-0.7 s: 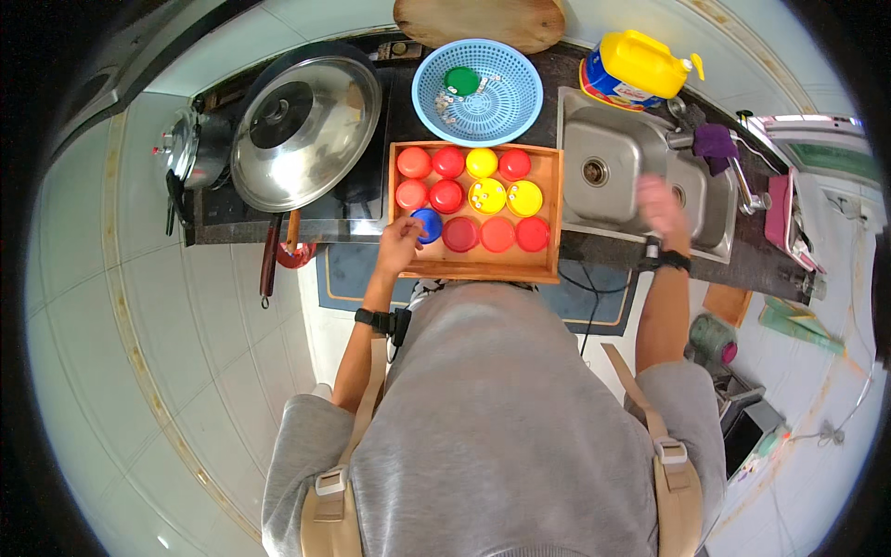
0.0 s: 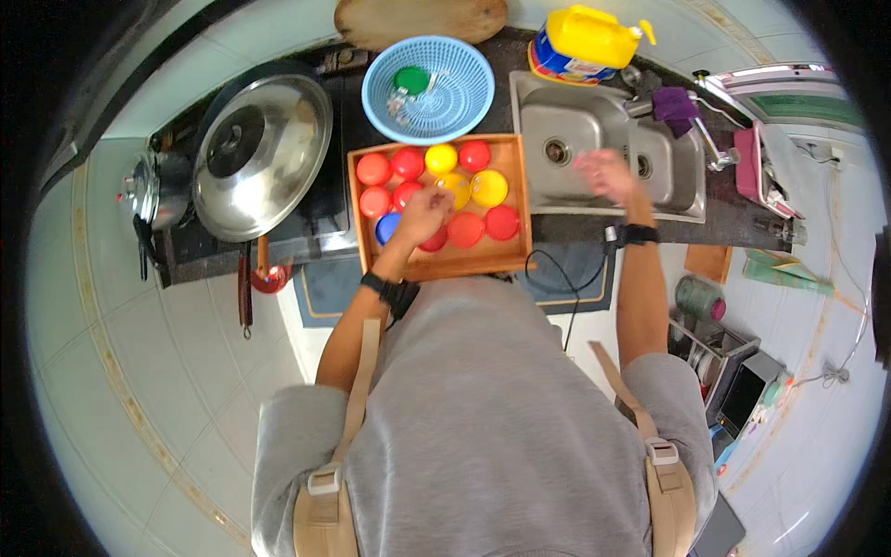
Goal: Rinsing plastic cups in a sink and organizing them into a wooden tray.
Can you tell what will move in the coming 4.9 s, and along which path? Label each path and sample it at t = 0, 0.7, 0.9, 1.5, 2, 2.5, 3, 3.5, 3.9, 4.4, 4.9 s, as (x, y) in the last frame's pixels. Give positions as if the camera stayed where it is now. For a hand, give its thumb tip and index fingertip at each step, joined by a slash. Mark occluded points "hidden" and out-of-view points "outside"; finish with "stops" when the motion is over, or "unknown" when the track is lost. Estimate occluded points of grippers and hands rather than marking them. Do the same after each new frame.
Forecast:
first handful of small white dice: hidden (579, 172) (505, 206) (442, 239) (440, 235) (417, 231) stops
left hand: (448, 200)/(449, 201) (440, 218)/(441, 219) (442, 219)/(448, 223) (419, 244)/(427, 237) (417, 243)/(427, 237) (413, 246)/(424, 241) (412, 247)/(422, 245) (396, 254)/(400, 245) (386, 249)/(392, 247) (353, 264)/(363, 259) (345, 263)/(353, 259)
right hand: (586, 154)/(580, 163) (575, 159)/(561, 165) (506, 190)/(495, 194) (443, 228)/(437, 226) (448, 235)/(442, 228) (451, 227)/(448, 233) (458, 233)/(459, 238) (433, 204)/(430, 204) (428, 119)/(417, 95) (415, 120)/(401, 109) (408, 123)/(399, 109)

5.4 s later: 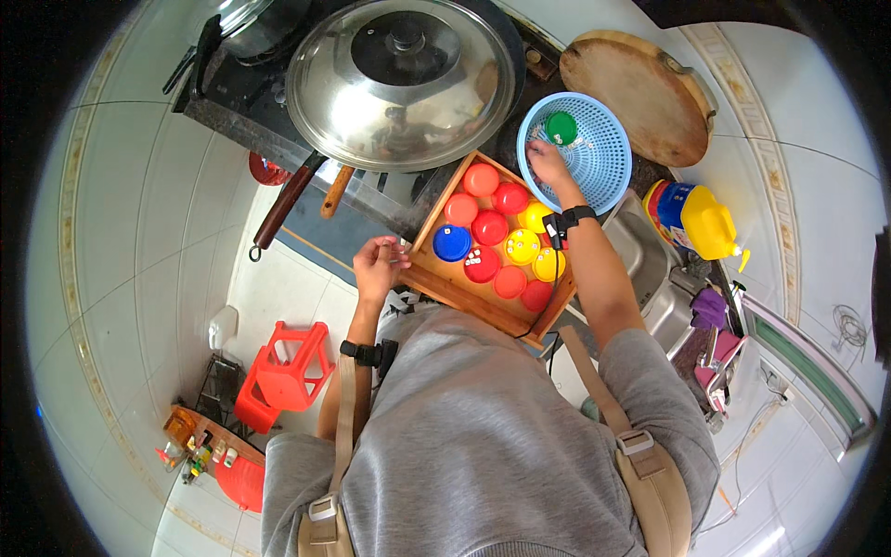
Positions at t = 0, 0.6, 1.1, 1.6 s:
second handful of small white dice: (532, 149) (566, 162) (598, 175) hidden
left hand: (386, 239)/(395, 240) (385, 239)/(394, 239) (396, 234)/(405, 235) (420, 233)/(427, 235)
right hand: (526, 151)/(523, 150) (525, 149)/(528, 161) (597, 159)/(591, 160) (727, 259)/(716, 282)

